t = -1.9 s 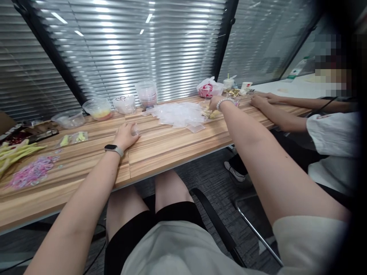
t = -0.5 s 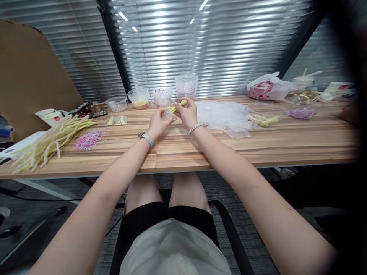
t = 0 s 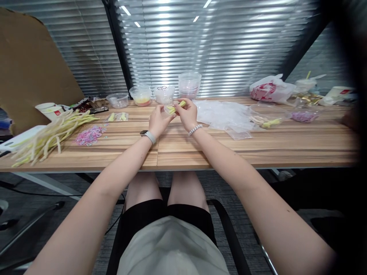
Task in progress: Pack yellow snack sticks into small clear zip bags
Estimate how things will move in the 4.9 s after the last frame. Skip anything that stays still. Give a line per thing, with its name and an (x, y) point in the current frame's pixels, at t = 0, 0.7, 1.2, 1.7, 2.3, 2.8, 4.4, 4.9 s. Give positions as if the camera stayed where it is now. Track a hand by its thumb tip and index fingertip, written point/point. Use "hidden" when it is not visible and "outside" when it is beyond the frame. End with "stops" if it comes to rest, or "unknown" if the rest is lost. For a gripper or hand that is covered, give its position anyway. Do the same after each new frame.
small clear zip bag: (169, 112) (171, 114) (169, 114) (169, 115) (168, 112) (167, 114) (135, 117) (131, 117)
yellow snack stick: (176, 107) (176, 108) (171, 111) (168, 115) (168, 112) (166, 114) (133, 118) (131, 117)
left hand: (174, 116)/(165, 107) (177, 120)/(173, 109) (177, 118)/(172, 108) (176, 117)/(171, 107) (175, 115)/(169, 104) (175, 119)/(167, 103) (153, 117)/(144, 116) (149, 110)/(143, 112)
right hand: (173, 102)/(176, 100) (174, 101)/(176, 103) (172, 104)/(176, 106) (171, 103)/(173, 108) (172, 101)/(169, 104) (169, 110)/(173, 103) (171, 117)/(170, 109) (197, 107)/(199, 102)

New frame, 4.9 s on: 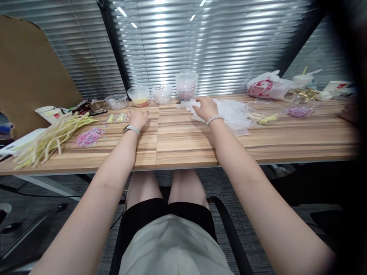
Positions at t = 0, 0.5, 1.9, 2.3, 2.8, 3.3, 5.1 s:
small clear zip bag: hidden (197, 114) (164, 104) (165, 107) (163, 108) (162, 107) (168, 121)
left hand: (148, 110)/(141, 112) (168, 126)/(164, 124) unknown
right hand: (195, 105)/(197, 101) (196, 120)/(198, 109) (171, 107)/(167, 107) (169, 111)/(166, 105) (171, 112)/(171, 113) (170, 112)/(172, 115) unknown

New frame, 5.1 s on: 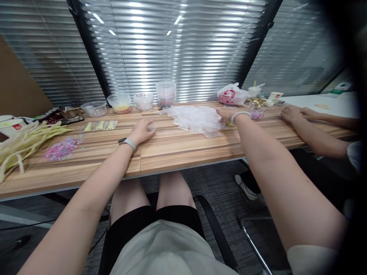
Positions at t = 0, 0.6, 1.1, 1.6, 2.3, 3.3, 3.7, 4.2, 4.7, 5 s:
small clear zip bag: (151, 127) (152, 127) (153, 127) (153, 118) (152, 119) (150, 119) (149, 120) stops
pale yellow snack stick: hidden hidden hidden hidden (156, 116) (150, 118) (149, 120) stops
left hand: (155, 131)/(153, 122) (156, 131)/(154, 122) (156, 131)/(154, 122) (155, 125)/(151, 115) (155, 124)/(150, 115) (154, 124)/(150, 115) (154, 124)/(152, 117) (154, 122)/(151, 115) stops

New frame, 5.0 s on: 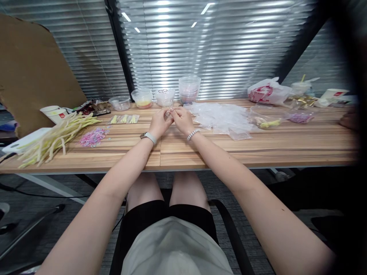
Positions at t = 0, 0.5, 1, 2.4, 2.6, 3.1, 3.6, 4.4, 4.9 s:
small clear zip bag: (168, 115) (167, 115) (168, 114) (172, 117) (173, 114) (152, 114) (120, 116) (116, 117) (112, 118)
pale yellow snack stick: (168, 115) (167, 115) (168, 114) (172, 116) (173, 114) (152, 114) (120, 116) hidden hidden
left hand: (172, 117)/(171, 112) (170, 118)/(170, 113) (170, 117)/(169, 109) (174, 125)/(171, 109) (174, 124)/(171, 109) (157, 118)/(149, 115) (126, 121)/(119, 119) (119, 120)/(113, 118) (130, 123)/(124, 122)
right hand: (170, 108)/(168, 114) (168, 115)/(167, 114) (169, 114)/(173, 106) (178, 110)/(177, 103) (180, 109)/(182, 102) (179, 111)/(181, 103) (177, 113)/(178, 105) (175, 119)/(176, 112) (197, 121)/(198, 117)

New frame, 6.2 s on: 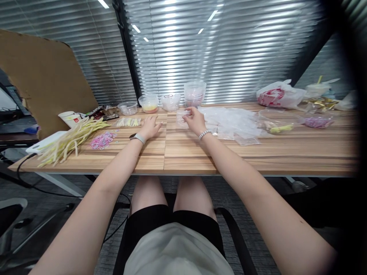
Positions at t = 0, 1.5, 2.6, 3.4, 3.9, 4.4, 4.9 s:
small clear zip bag: (182, 118) (169, 121) (165, 119) (165, 122) stops
yellow snack stick: hidden hidden hidden hidden hidden (259, 92) (188, 103)
left hand: (162, 122)/(158, 115) (170, 122)/(170, 116) (171, 123)/(166, 113) (170, 126)/(166, 116) stops
right hand: (183, 116)/(186, 108) (169, 121)/(169, 125) unknown

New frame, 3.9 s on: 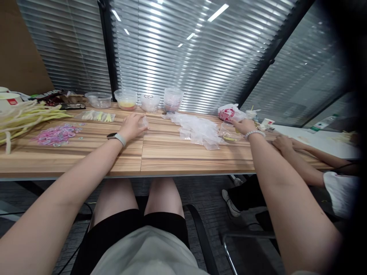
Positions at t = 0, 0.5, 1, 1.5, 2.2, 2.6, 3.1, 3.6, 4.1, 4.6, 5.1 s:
yellow snack stick: hidden (221, 109) (168, 108) (159, 118) (151, 121) (151, 120) (152, 117) (149, 118) (144, 121) stops
right hand: (232, 121)/(237, 126) (219, 112)/(225, 107) (165, 106)/(169, 106) (159, 116)/(164, 115) (154, 122)/(157, 117) (150, 121)/(154, 115) (150, 116)/(158, 115) (150, 117)/(156, 114) (149, 116)/(150, 117) (148, 116)/(145, 119) (147, 116)/(146, 123)

